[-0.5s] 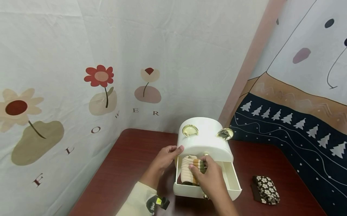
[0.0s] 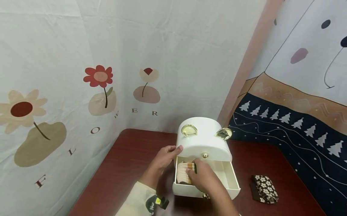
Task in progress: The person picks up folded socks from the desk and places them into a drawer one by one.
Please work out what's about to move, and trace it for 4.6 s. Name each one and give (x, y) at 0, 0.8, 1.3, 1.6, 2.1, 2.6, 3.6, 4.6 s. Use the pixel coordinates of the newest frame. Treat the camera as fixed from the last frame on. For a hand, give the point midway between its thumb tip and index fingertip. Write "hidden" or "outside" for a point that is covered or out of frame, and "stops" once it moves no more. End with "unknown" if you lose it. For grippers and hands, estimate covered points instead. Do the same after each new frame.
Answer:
white rectangular drawer with gold knob: (206, 184) (206, 184) (206, 184) (206, 184) (206, 184) (206, 184) (206, 182) (204, 168)
right hand: (184, 168) (183, 172) (190, 171) (192, 174) (202, 191) (202, 197) (201, 195) (197, 175)

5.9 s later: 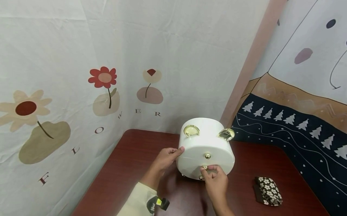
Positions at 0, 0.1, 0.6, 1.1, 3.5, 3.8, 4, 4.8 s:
white curved drawer with gold knob: (201, 176) (201, 176) (203, 175) (203, 175) hidden (204, 192) stops
right hand: (199, 169) (199, 170) (196, 180) (196, 181) unknown

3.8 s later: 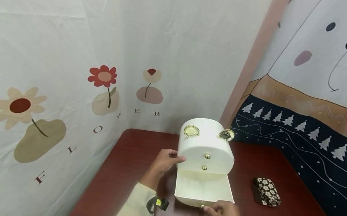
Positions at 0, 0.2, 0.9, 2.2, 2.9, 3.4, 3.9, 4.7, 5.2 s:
folded dark floral socks: (267, 192) (267, 192) (265, 188) hidden hidden (259, 183) (241, 181) (206, 184) (203, 185)
right hand: (203, 213) (216, 200) (260, 180) unknown

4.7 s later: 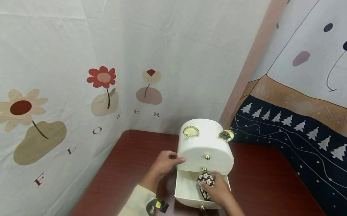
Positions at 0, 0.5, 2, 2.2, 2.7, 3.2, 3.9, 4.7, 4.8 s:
white curved drawer with gold knob: (203, 194) (203, 194) (203, 194) (203, 194) (203, 194) (204, 194) (203, 192) (203, 184) (203, 183)
right hand: (201, 182) (200, 185) (201, 182) (205, 186) (205, 204) (197, 212) (196, 208) (196, 194) (196, 192)

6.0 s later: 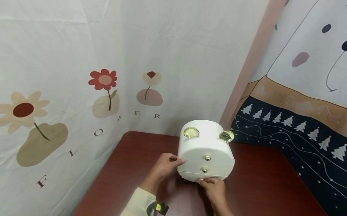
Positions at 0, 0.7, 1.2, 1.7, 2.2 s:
right hand: (195, 183) (195, 183) (195, 182) (204, 183) (214, 178)

